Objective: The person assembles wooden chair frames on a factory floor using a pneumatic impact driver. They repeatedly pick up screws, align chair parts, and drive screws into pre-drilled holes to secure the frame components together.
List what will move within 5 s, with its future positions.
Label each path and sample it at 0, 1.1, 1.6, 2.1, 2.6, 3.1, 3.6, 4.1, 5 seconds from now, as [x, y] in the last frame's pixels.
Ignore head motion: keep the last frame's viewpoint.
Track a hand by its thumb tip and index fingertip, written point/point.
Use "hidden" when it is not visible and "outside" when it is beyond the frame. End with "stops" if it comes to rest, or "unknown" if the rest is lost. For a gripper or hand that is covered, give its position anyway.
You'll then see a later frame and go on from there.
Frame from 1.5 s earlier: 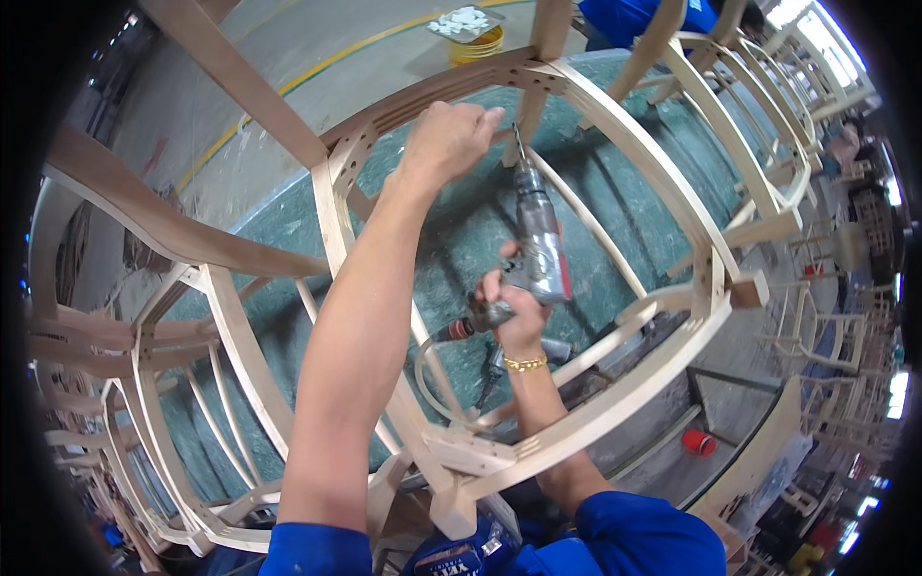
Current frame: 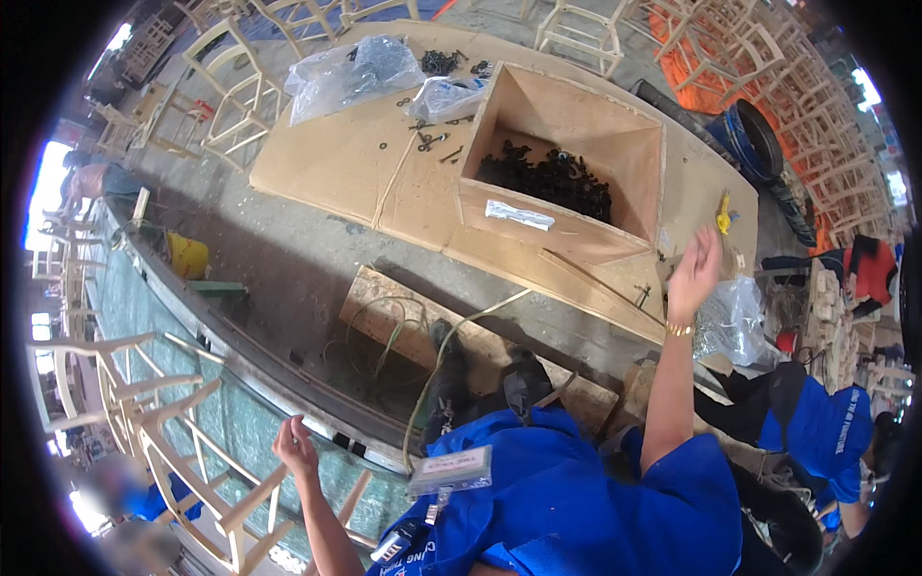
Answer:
silver pneumatic impact driver: hidden hidden hidden [420, 535] [420, 535] [425, 535] [433, 468] [378, 508] outside
handful of black screws: hidden [584, 125] [488, 210] [353, 427] [409, 561] [452, 555] outside outside outside
left hand: [293, 419]/[301, 415] [395, 287]/[404, 297] [512, 222]/[487, 172] [321, 428]/[327, 389] [410, 556]/[411, 550] [445, 552]/[443, 545] outside outside outside
right hand: [688, 237]/[701, 223] [583, 124]/[580, 141] [515, 211]/[529, 210] [346, 419]/[343, 408] [400, 568]/[395, 564] [414, 508]/[407, 507] [426, 461]/[420, 463] [393, 509]/[380, 500] outside

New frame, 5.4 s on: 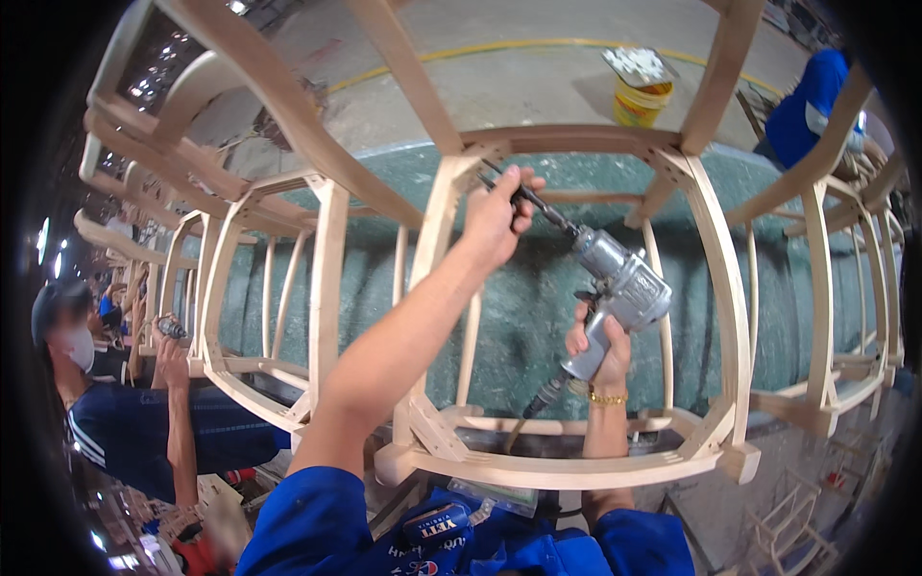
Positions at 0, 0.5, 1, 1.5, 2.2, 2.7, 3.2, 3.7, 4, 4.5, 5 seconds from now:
silver pneumatic impact driver: [625, 285] [618, 310] [586, 306] [589, 275] [584, 271] [586, 271] [624, 302] [626, 338] [622, 336] [623, 329] [557, 284]
handful of black screws: [510, 192] [526, 191] [488, 193] [480, 186] [488, 181] [490, 180] [541, 194] [547, 212] [551, 212] [581, 193] [660, 189]
left hand: [511, 168]/[528, 175] [528, 168]/[547, 181] [495, 175]/[514, 186] [491, 173]/[502, 175] [504, 174]/[515, 178] [507, 169]/[518, 178] [557, 182]/[561, 198] [555, 183]/[568, 194] [560, 183]/[576, 189] [592, 162]/[607, 175] [675, 194]/[673, 206]
right hand: [613, 316]/[583, 306] [604, 354]/[568, 308] [554, 347]/[538, 316] [561, 320]/[543, 299] [554, 313]/[536, 292] [558, 309]/[537, 288] [610, 346]/[583, 306] [596, 379]/[571, 329] [586, 378]/[566, 324] [575, 361]/[571, 306] [553, 290]/[580, 278]

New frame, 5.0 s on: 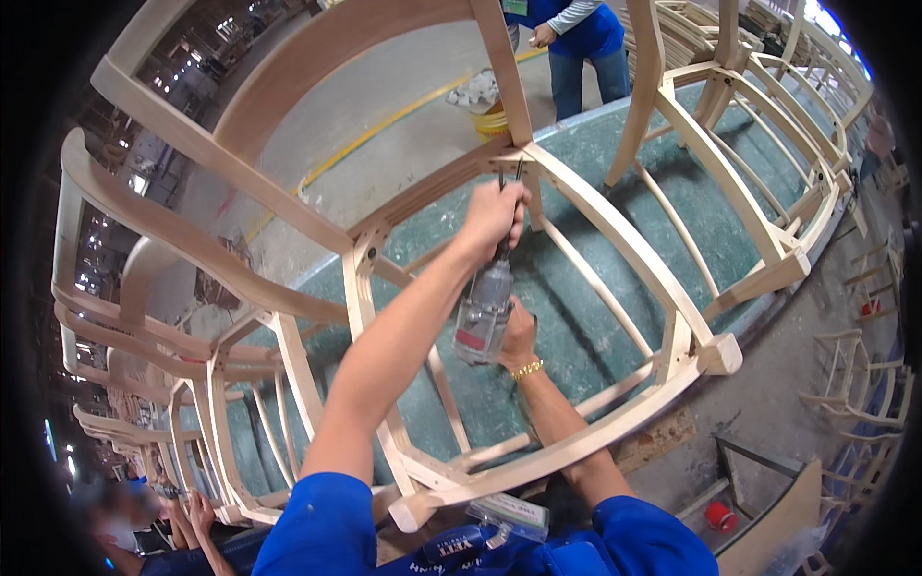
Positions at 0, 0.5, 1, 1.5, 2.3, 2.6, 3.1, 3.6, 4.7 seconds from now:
silver pneumatic impact driver: [484, 312] [483, 316] [470, 285] [486, 278] [500, 277] [505, 276] [561, 280] [564, 330] [535, 296]
handful of black screws: [507, 190] [501, 192] [494, 174] [467, 214] [485, 205] [492, 205] [384, 245] hidden [465, 443]
left hand: [521, 186]/[527, 196] [512, 196]/[516, 205] [504, 172]/[508, 185] [484, 216]/[492, 228] [495, 206]/[498, 218] [504, 205]/[505, 221] [374, 244]/[382, 242] [516, 471]/[520, 463] [476, 428]/[460, 428]
right hand: [481, 319]/[494, 297] [468, 328]/[482, 307] [451, 301]/[469, 278] [461, 297]/[472, 285] [483, 296]/[487, 278] [476, 299]/[488, 281] [569, 317]/[522, 302] [595, 356]/[551, 373] [560, 337]/[561, 310]

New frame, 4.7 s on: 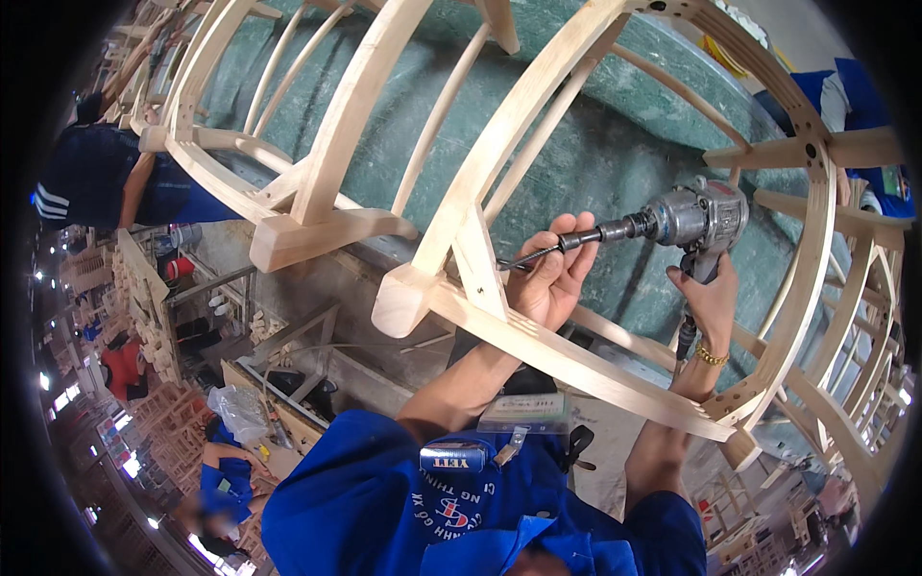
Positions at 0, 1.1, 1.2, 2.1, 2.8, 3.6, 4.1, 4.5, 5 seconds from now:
silver pneumatic impact driver: [699, 219] [699, 211] [695, 208] [657, 211] [688, 270] [659, 280] [643, 250] [669, 258] [665, 176]
handful of black screws: [530, 262] [521, 283] [513, 277] [394, 198] [600, 177] [656, 138] [622, 103] [661, 118] [721, 355]
left hand: [557, 259]/[550, 244] [505, 270]/[496, 246] [499, 293]/[511, 276] [413, 215]/[424, 196] [627, 178]/[636, 166] [662, 149]/[679, 149] [639, 119]/[654, 114] [670, 140]/[688, 151] [715, 339]/[714, 326]
right hand: [674, 269]/[696, 253] [677, 263]/[702, 245] [675, 263]/[700, 246] [636, 257]/[656, 240] [629, 288]/[632, 299] [587, 288]/[586, 288] [574, 266]/[572, 281] [591, 252]/[583, 265] [603, 185]/[558, 142]

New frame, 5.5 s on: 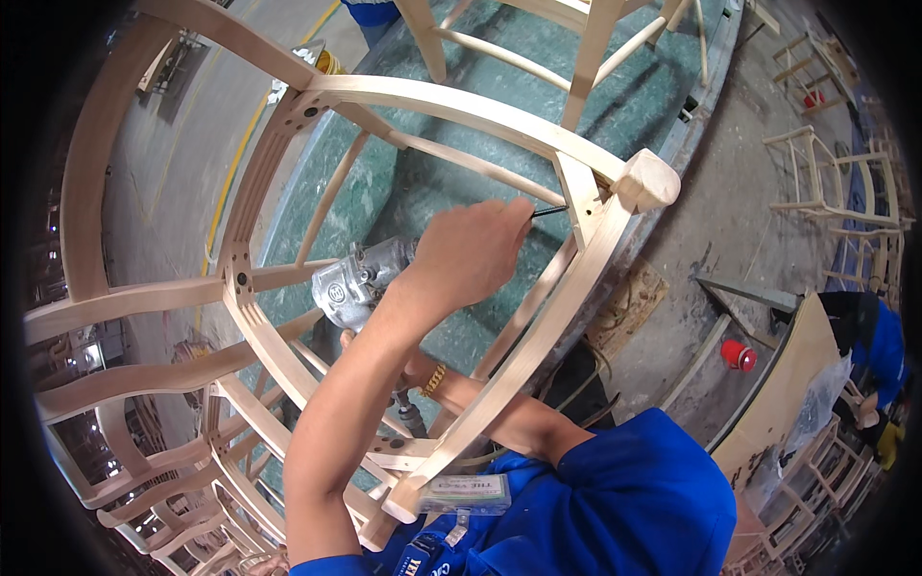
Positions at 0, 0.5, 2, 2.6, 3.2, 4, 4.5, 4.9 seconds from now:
silver pneumatic impact driver: [357, 284] [356, 268] [413, 271] [582, 313] [528, 294] stops
long thin wooden stick: hidden hidden [728, 46] [728, 46] [732, 35] [285, 309] [333, 215] [407, 193]
left hand: [519, 228]/[508, 226] [539, 215]/[524, 207] [332, 283]/[344, 286] [478, 421]/[463, 365] [476, 366]/[431, 342] [298, 209]/[307, 195] [292, 222]/[283, 221] [280, 236]/[282, 228]
right hand: [375, 317]/[348, 339] [361, 310]/[339, 315] [432, 326]/[453, 321] [599, 341]/[606, 328] [702, 66]/[706, 66] [544, 152]/[543, 136] [442, 160]/[446, 155] [461, 188]/[454, 181]

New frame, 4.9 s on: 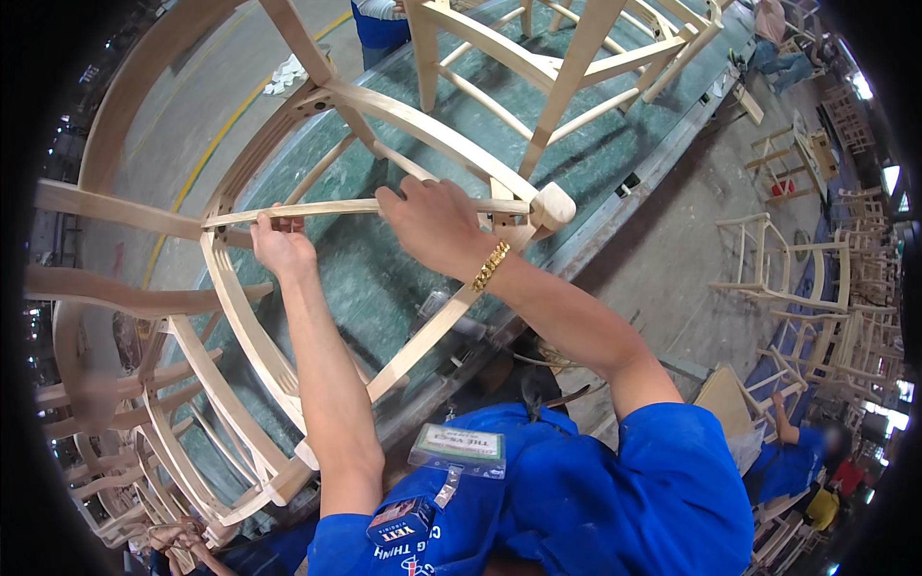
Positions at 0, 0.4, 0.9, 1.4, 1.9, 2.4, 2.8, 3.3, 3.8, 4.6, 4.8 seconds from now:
silver pneumatic impact driver: [449, 317] [449, 317] [449, 317] [449, 317] hidden hidden hidden hidden hidden [457, 314] [499, 355]
long thin wooden stick: [360, 207] [293, 219] [349, 204] [375, 266] [299, 305] [283, 325] [284, 331] [293, 336] [239, 306] [367, 524] [316, 488]
left hand: [257, 216]/[260, 210] [277, 197]/[273, 192] [265, 211]/[265, 205] [357, 126]/[370, 129] [314, 137]/[326, 151] [307, 207]/[318, 188] [306, 213]/[316, 194] [306, 211]/[317, 194] [238, 144]/[251, 130] [408, 527]/[402, 530] [352, 477]/[343, 474]
right hand: [400, 212]/[397, 206] [404, 199]/[405, 192] [399, 201]/[403, 198] [430, 280]/[421, 234] [300, 281]/[299, 269] [296, 280]/[286, 249] [298, 277]/[293, 242] [298, 270]/[288, 245] [229, 276]/[223, 225] [467, 327]/[474, 311] [508, 361]/[514, 357]

